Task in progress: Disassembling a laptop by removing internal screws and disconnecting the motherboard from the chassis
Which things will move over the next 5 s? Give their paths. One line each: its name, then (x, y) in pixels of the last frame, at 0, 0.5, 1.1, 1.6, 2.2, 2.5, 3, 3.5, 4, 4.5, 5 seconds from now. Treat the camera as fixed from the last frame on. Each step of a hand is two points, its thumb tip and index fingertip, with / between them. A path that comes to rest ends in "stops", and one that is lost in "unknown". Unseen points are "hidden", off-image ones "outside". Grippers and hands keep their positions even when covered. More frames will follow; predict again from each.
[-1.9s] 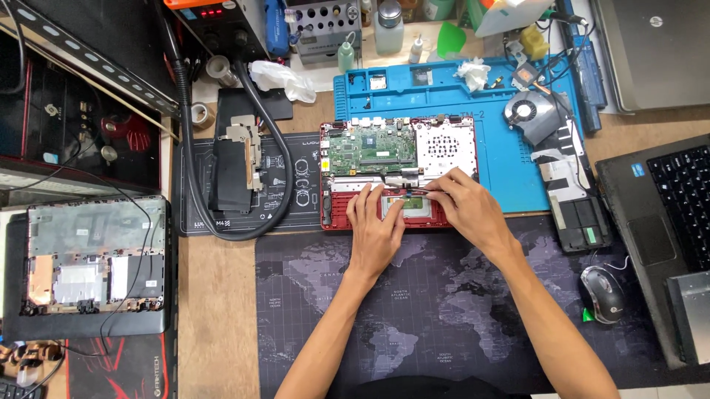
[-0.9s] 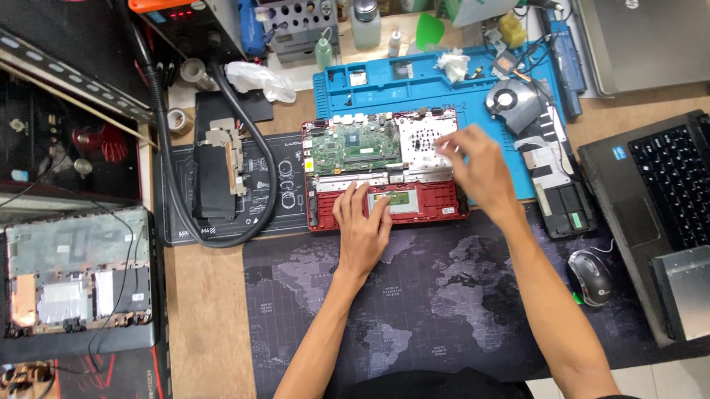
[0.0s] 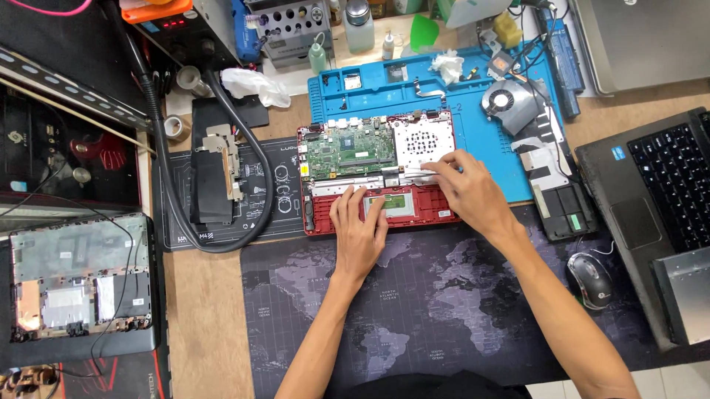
red laptop chassis with motherboard: (379, 173) (379, 173) (379, 173) (379, 173) (379, 173) (379, 173) (379, 173) (381, 173) (392, 197) (402, 230) (406, 230)
metal tweezers: (433, 172) (427, 172) (425, 173) (428, 171) (427, 172) (425, 173) (421, 181) (453, 168) (465, 172) (460, 180) (422, 181)
left hand: (381, 212)/(381, 201) (381, 211)/(382, 199) (381, 211)/(382, 200) (382, 211)/(381, 200) (381, 211)/(382, 200) (381, 212)/(381, 201) (380, 211)/(381, 201) (319, 199)/(312, 185) (332, 230)/(324, 208) (369, 313)/(370, 294) (354, 241)/(359, 230)
right hand: (435, 176)/(427, 167) (425, 179)/(419, 172) (422, 177)/(413, 172) (430, 178)/(421, 170) (429, 179)/(420, 171) (424, 179)/(416, 172) (419, 183)/(412, 183) (460, 177)/(454, 183) (470, 178)/(467, 187) (469, 188)/(465, 192) (425, 190)/(425, 185)

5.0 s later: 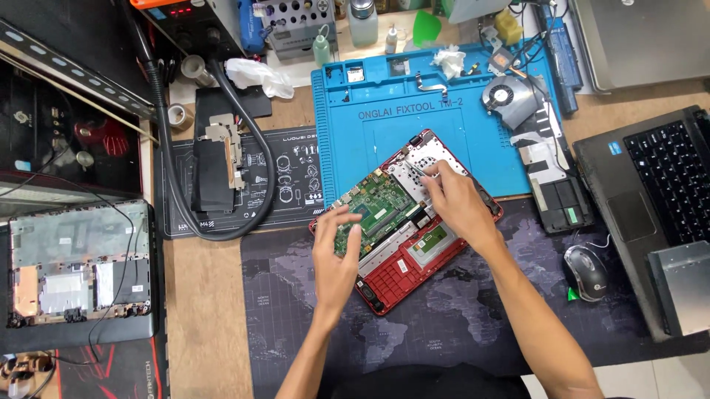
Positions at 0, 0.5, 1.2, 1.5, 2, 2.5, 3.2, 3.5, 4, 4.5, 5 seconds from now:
metal tweezers: (422, 172) (419, 170) (417, 168) (418, 168) (416, 166) (417, 167) (418, 167) (426, 161) (455, 116) (484, 110) (444, 122)
small wireless card: hidden hidden (399, 149) (399, 147) (398, 146) (399, 145) (400, 147) (406, 145) (437, 93) (427, 88) (427, 88)
left hand: (354, 228)/(360, 217) (374, 176)/(377, 167) (387, 165)/(387, 170) (386, 166)/(385, 174) (382, 166)/(388, 171) (378, 167)/(390, 171) (380, 164)/(391, 165) (386, 154)/(394, 154) (387, 157)/(387, 146) (381, 156)/(389, 146) (374, 153)/(384, 142)
right hand: (425, 181)/(424, 176) (418, 177)/(418, 172) (416, 172)/(416, 169) (417, 174)/(416, 171) (417, 172)/(417, 168) (416, 172)/(417, 169) (419, 172)/(417, 168) (425, 168)/(425, 162) (446, 121)/(445, 120) (490, 119)/(490, 108) (459, 148)/(425, 117)

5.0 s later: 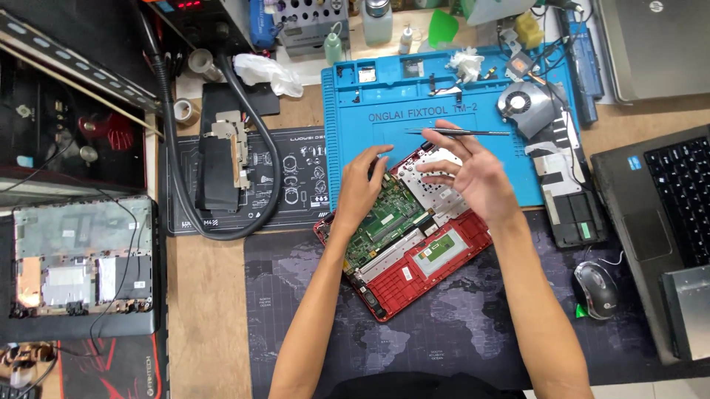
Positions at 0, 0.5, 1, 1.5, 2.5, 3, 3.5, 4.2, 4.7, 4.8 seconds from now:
metal tweezers: (460, 132) (435, 156) (435, 159) (440, 152) (436, 157) (456, 159) (467, 160) (466, 159) (503, 140) (499, 152)
left hand: (385, 159)/(395, 147) (386, 158)/(395, 146) (387, 156)/(396, 144) (395, 164)/(399, 158) (399, 164)/(405, 154) (398, 164)/(402, 155) (397, 165)/(403, 156) (397, 165)/(402, 157) (325, 204)/(329, 190) (309, 223)/(307, 205)
right hand: (475, 160)/(440, 124) (424, 161)/(419, 154) (420, 161)/(419, 158) (429, 155)/(425, 150) (428, 156)/(426, 158) (449, 153)/(443, 152) (454, 154)/(453, 153) (452, 151)/(451, 149) (492, 138)/(490, 137) (498, 146)/(497, 144)

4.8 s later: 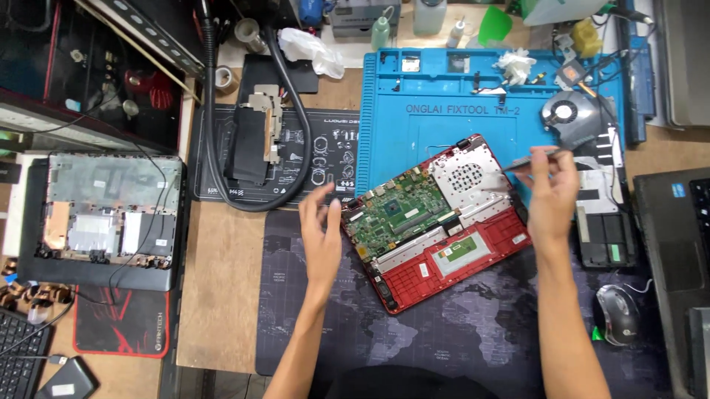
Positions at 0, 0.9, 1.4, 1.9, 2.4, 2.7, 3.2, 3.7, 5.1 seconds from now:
red laptop chassis with motherboard: (436, 223) (435, 200) stops
metal tweezers: (538, 158) (550, 170) (440, 148) (403, 151) (396, 160) (397, 156) (395, 155) (386, 159) (526, 173)
left hand: (336, 204)/(336, 186) (360, 167)/(362, 152) (363, 162)/(367, 159) (361, 156)/(366, 157) (361, 156)/(363, 156) (350, 149)/(354, 148) (349, 152)/(354, 145) (351, 154)/(356, 141) (354, 210)/(350, 187)
right hand: (538, 152)/(537, 150) (543, 167)/(543, 163) (420, 153)/(424, 144) (392, 158)/(391, 147) (384, 162)/(383, 156) (390, 156)/(388, 156) (390, 156)/(389, 155) (385, 158)/(378, 158) (525, 188)/(515, 209)

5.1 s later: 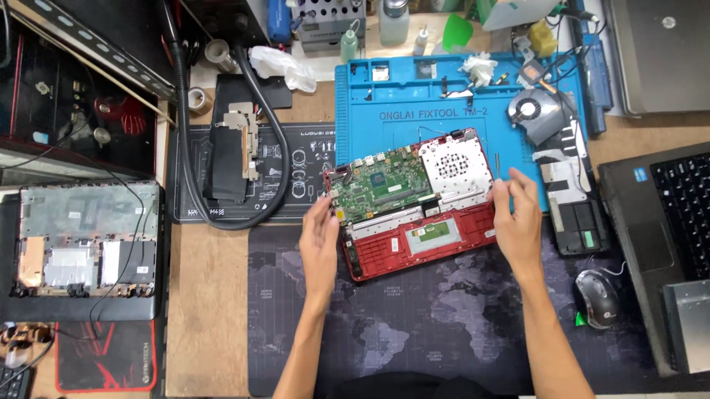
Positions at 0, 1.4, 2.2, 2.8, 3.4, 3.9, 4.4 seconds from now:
red laptop chassis with motherboard: (415, 204) (409, 193) (402, 191) stops
metal tweezers: (498, 170) (504, 152) (395, 82) (331, 8) hidden hidden hidden
dark precision screwdriver: hidden hidden hidden (289, 23) (289, 23) (288, 25) (346, 69)
left hand: (336, 220)/(330, 197) (321, 146)/(326, 135) (327, 144)/(335, 138) (325, 143)/(335, 136) (326, 143)/(335, 136) (323, 140)/(333, 135) (317, 139)/(326, 130)
right hand: (499, 184)/(492, 205) (504, 172)/(485, 169) (397, 69)/(401, 54) (338, 5)/(338, 3) (326, 18)/(315, 12) (294, 30)/(290, 21) (352, 70)/(355, 42)

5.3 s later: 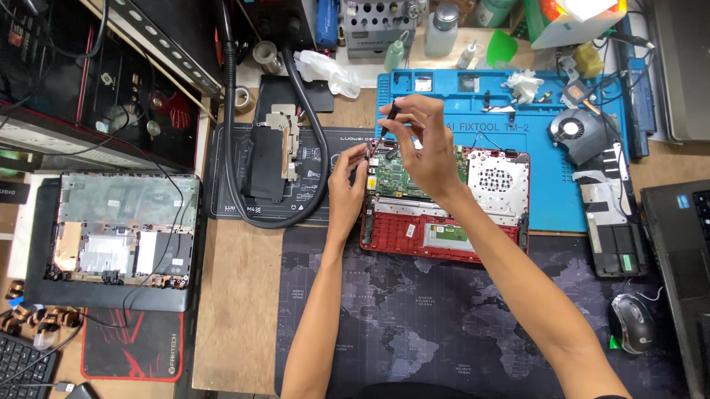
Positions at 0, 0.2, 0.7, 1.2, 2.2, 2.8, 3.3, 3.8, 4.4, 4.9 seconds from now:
dark precision screwdriver: (387, 123) (384, 124) (379, 123) (376, 125) (371, 123) (444, 121) (458, 138) (469, 144) (547, 180) (548, 176)
left hand: (364, 163)/(366, 143) (364, 162)/(366, 144) (365, 162)/(368, 145) (365, 161)/(368, 145) (366, 162)/(370, 147) (368, 160)/(368, 145) (371, 162)/(374, 158) (371, 161)/(374, 162) (374, 158)/(376, 161) (395, 99)/(393, 102)
right hand: (390, 122)/(400, 103) (389, 121)/(397, 103) (373, 128)/(389, 107) (371, 121)/(384, 112) (369, 124)/(372, 109) (464, 110)/(495, 96) (473, 131)/(505, 125) (480, 139)/(509, 133) (550, 155)/(558, 139) (552, 154)/(559, 138)

